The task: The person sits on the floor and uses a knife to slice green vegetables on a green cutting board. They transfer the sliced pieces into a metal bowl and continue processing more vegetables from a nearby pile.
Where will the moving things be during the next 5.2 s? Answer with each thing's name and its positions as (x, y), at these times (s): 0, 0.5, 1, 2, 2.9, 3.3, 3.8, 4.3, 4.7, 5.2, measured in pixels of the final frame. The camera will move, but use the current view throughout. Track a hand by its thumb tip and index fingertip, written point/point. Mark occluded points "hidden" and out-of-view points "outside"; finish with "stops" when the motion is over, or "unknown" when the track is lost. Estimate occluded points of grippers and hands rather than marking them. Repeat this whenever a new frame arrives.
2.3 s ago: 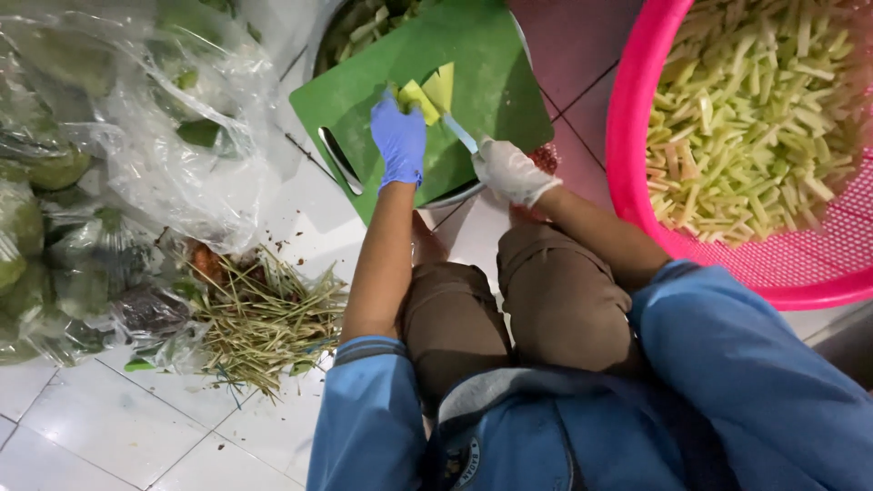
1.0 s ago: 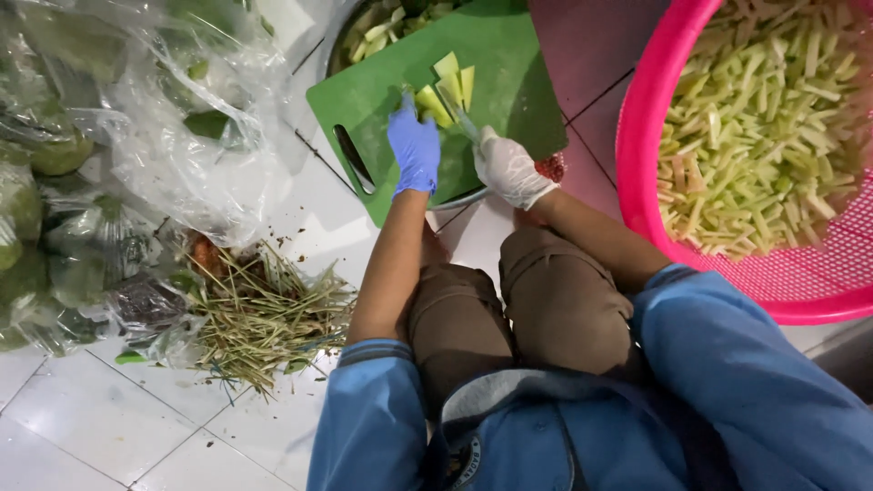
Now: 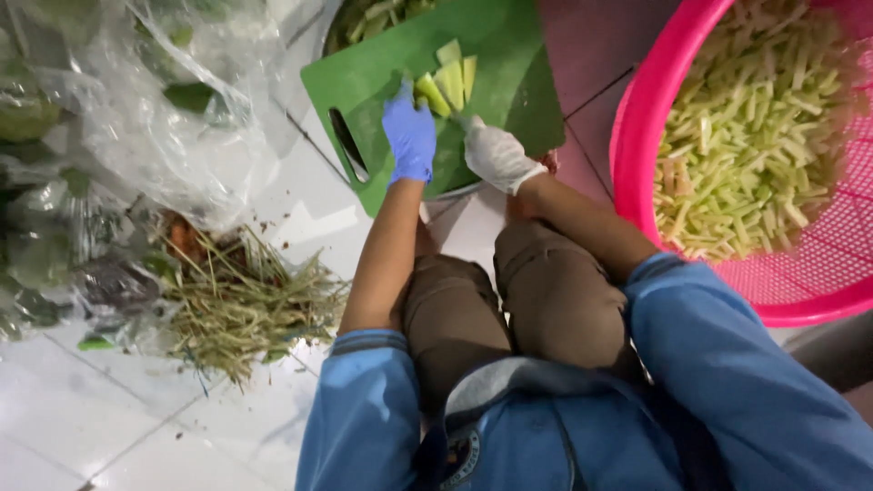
small kitchen knife: (460, 119) (453, 109) (463, 125) (458, 122) (446, 114) (455, 124) (459, 130) (438, 130) stops
pale green vegetable chunk: (431, 94) (431, 98) (433, 99) (429, 96) (424, 98) (426, 101) (416, 101) (403, 117) stops
left hand: (421, 99)/(409, 74) (421, 103)/(406, 83) (422, 101)/(406, 78) (424, 100)/(408, 79) (421, 107)/(413, 92) (421, 105)/(410, 86) (422, 102)/(408, 90) (404, 124)/(397, 120) (405, 121)/(401, 116) (404, 122)/(401, 112)
right hand: (478, 143)/(478, 126) (470, 135)/(474, 128) (471, 138)/(474, 136) (481, 152)/(479, 139) (463, 149)/(471, 138) (471, 136)/(488, 144) (479, 157)/(486, 157) (457, 161)/(467, 148) (459, 161)/(463, 149) (466, 135)/(470, 163)

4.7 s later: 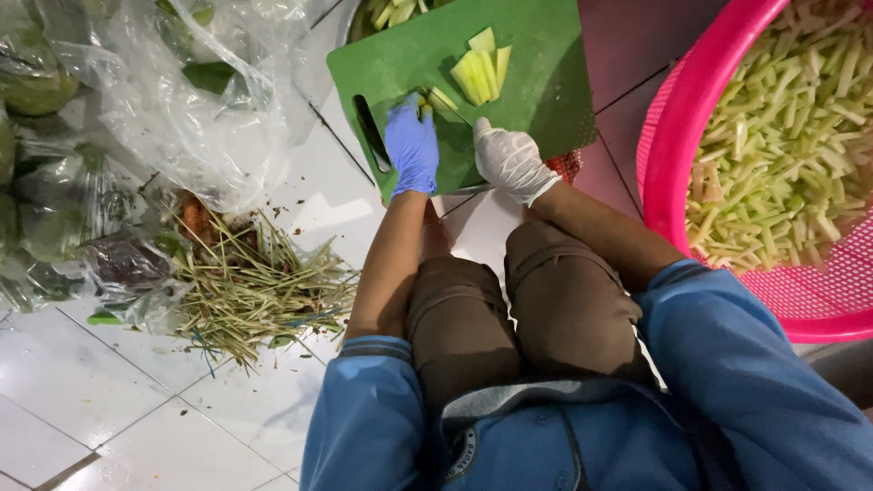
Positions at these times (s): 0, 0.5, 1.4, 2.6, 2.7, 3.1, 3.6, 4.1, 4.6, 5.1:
small kitchen knife: (462, 117) (468, 117) (503, 111) (485, 102) (487, 101) (489, 104) (484, 105) (484, 107) (484, 106) (491, 115)
pale green vegetable chunk: (424, 105) (429, 102) (465, 80) (462, 84) (463, 84) (457, 87) (450, 86) (447, 86) (451, 87) (455, 90)
left hand: (429, 106)/(424, 102) (427, 107)/(425, 97) (455, 75)/(451, 55) (458, 92)/(445, 61) (457, 92)/(446, 62) (453, 96)/(443, 63) (450, 95)/(440, 71) (451, 89)/(441, 70) (450, 92)/(446, 73) (453, 93)/(450, 87)
right hand: (483, 150)/(487, 139) (492, 124)/(494, 154) (515, 137)/(523, 136) (502, 141)/(507, 128) (503, 124)/(509, 129) (508, 129)/(503, 123) (505, 136)/(504, 124) (501, 139)/(507, 123) (501, 133)/(503, 125) (514, 132)/(526, 147)

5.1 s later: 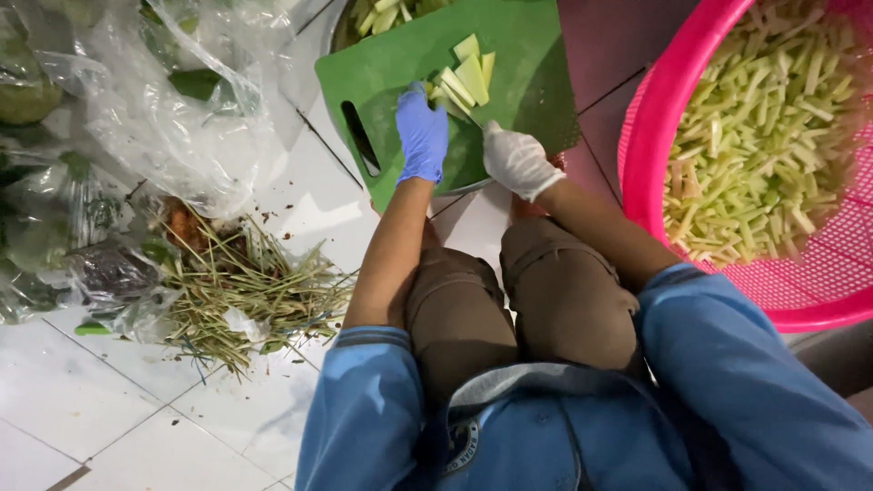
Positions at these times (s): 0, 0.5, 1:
small kitchen knife: (472, 119) (509, 96) (507, 91)
left hand: (435, 97)/(432, 92) (487, 107)/(445, 31) (489, 94)/(462, 19)
right hand: (495, 134)/(508, 149) (516, 123)/(526, 117) (513, 114)/(522, 113)

